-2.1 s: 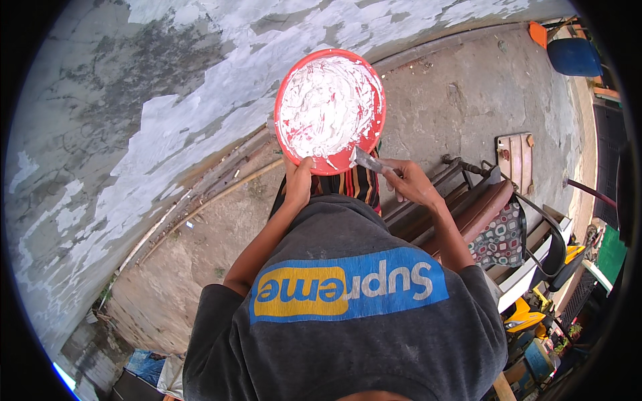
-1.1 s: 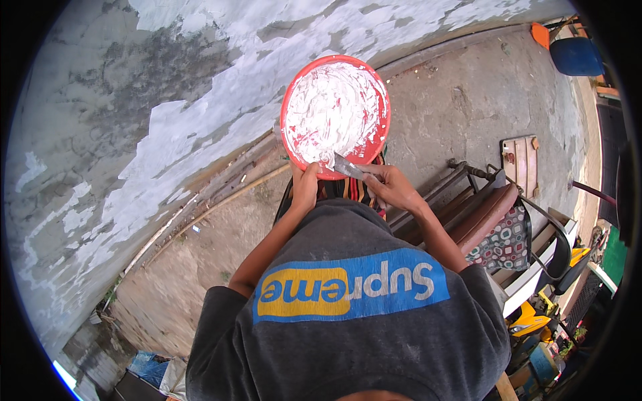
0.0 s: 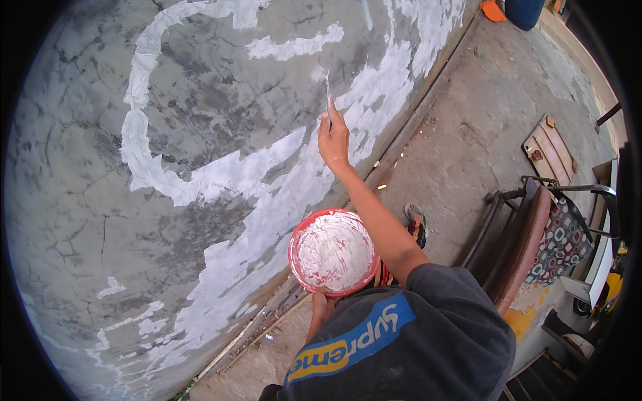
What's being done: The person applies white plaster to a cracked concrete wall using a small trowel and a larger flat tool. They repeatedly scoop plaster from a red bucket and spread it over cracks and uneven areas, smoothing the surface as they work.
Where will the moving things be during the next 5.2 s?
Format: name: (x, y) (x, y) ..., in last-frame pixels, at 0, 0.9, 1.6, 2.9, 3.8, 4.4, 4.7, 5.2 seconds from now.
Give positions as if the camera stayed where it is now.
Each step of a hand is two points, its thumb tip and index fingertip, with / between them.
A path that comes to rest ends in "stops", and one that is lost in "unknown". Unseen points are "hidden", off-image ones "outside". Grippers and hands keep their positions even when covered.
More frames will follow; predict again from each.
small putty knife with yellow handle: (329, 103) (331, 112) (341, 100) (338, 125) (330, 125) (344, 124) (327, 128) (328, 136)
right hand: (323, 115)/(331, 95) (336, 128)/(333, 112) (342, 112)/(341, 98) (341, 138)/(339, 121) (334, 140)/(332, 124) (344, 136)/(344, 121) (324, 145)/(327, 129) (333, 149)/(330, 134)

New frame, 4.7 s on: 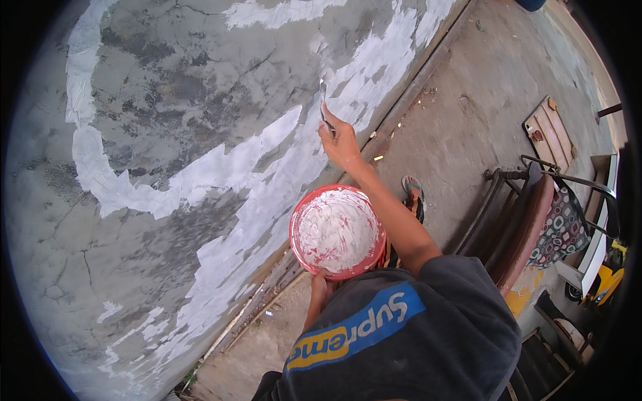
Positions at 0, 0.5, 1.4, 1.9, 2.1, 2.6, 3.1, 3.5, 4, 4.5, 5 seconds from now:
red plastic bucket of white plaster: (337, 233) (343, 228) (337, 231) (335, 231) (336, 233) (340, 232) (346, 230) (350, 228) (345, 232) (344, 230) (338, 228)
small putty knife with yellow handle: (323, 105) (325, 115) (328, 101) (365, 84) (355, 82) (337, 92) (339, 89) (343, 78) (310, 95) (327, 92) (362, 207)
right hand: (321, 125)/(323, 105) (331, 129)/(327, 112) (327, 117)/(324, 101) (366, 91)/(362, 80) (356, 91)/(354, 79) (340, 106)/(338, 91) (343, 100)/(338, 86) (340, 88)/(340, 74) (309, 114)/(311, 95) (327, 106)/(323, 90) (369, 218)/(354, 203)

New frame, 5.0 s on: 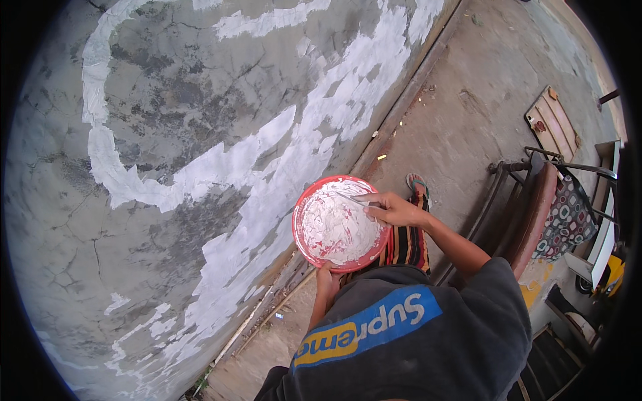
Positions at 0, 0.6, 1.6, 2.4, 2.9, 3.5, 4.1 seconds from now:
red plastic bucket of white plaster: (341, 224) (345, 214) (357, 204) (379, 198) (390, 189) (395, 192) (377, 215)
small putty knife with yellow handle: (361, 200) (397, 214) (440, 179) (444, 205) (423, 199) (418, 222) (401, 201)
left hand: (334, 265)/(334, 252) (341, 259)/(337, 243) (367, 259)/(350, 247) (386, 247)/(370, 234) (394, 246)/(371, 232) (397, 246)/(376, 231) (391, 248)/(383, 238)
right hand: (368, 211)/(353, 196) (412, 223)/(395, 216) (456, 177)/(447, 175) (451, 202)/(446, 207) (434, 196)/(428, 194) (434, 217)/(426, 215) (409, 193)/(402, 199)

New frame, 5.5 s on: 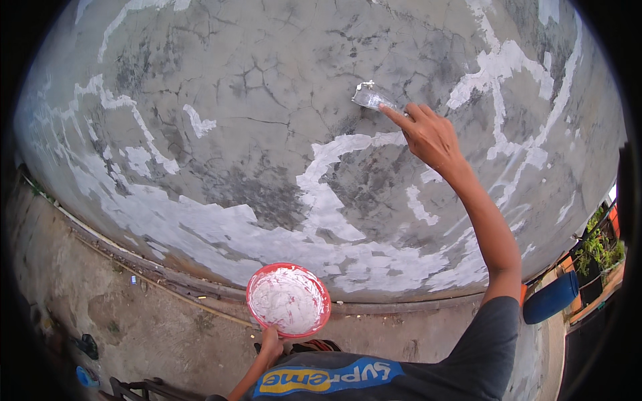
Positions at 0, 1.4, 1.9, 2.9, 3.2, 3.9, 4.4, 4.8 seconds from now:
red plastic bucket of white plaster: (289, 300) (297, 277) (306, 280) (301, 280) (300, 280) (298, 281) (307, 285) (308, 281)
small putty knife with yellow handle: (380, 103) (354, 287) (360, 286) (360, 226) (375, 112) (383, 107) (378, 99) (364, 144)
left hand: (278, 327)/(272, 318) (299, 320)/(289, 304) (296, 323)/(274, 301) (291, 319)/(282, 304) (292, 318)/(284, 303) (291, 318)/(284, 305) (287, 318)/(288, 306) (284, 311)/(283, 296)
right hand: (411, 124)/(384, 104) (360, 281)/(354, 284) (367, 286)/(366, 281) (369, 228)/(355, 222) (399, 137)/(381, 118) (399, 143)/(387, 116) (374, 132)/(380, 106) (364, 168)/(367, 146)

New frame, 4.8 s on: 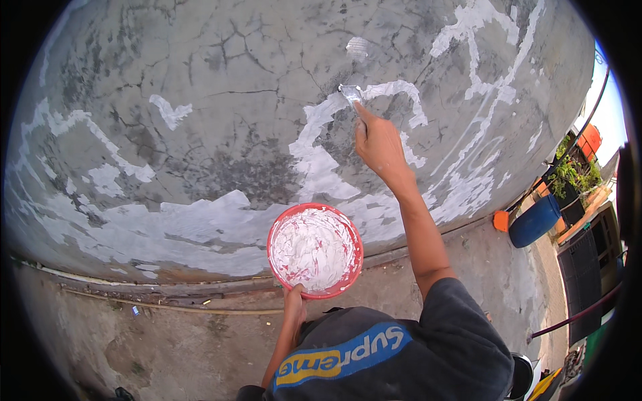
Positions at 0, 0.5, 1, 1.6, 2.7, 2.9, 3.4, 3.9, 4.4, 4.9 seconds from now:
small putty knife with yellow handle: (356, 99) (360, 65) (377, 48) (381, 46) (392, 42) (380, 30) (381, 26) (395, 17) (407, 32) (403, 23)
left hand: (302, 288)/(295, 274) (303, 290)/(297, 276) (311, 286)/(303, 273) (320, 288)/(308, 275) (314, 289)/(303, 276) (315, 288)/(305, 275) (315, 291)/(302, 278) (317, 290)/(309, 278) stops
right hand: (362, 123)/(359, 101) (372, 96)/(364, 71) (401, 63)/(379, 47) (409, 66)/(385, 47) (419, 58)/(396, 42) (405, 48)/(384, 30) (409, 46)/(387, 27) (418, 41)/(400, 21) (425, 47)/(410, 31) (423, 36)/(408, 22)

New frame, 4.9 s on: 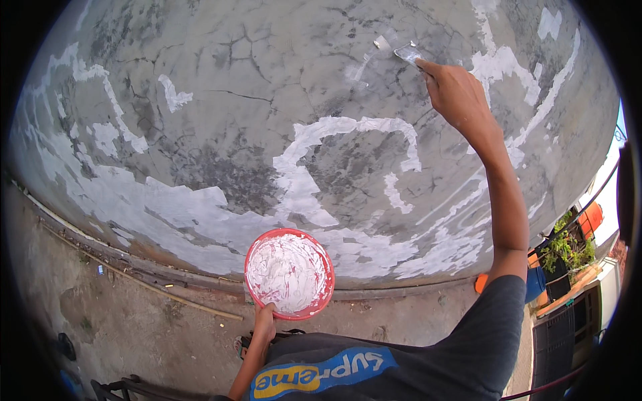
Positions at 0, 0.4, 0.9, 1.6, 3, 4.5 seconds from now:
small putty knife with yellow handle: (414, 59) (398, 67) (387, 79) (373, 109) (381, 119) (391, 98)
right hand: (431, 76)/(420, 59) (419, 92)/(405, 72) (403, 103)/(394, 84) (396, 133)/(379, 111) (400, 138)/(385, 121) (411, 130)/(397, 106)

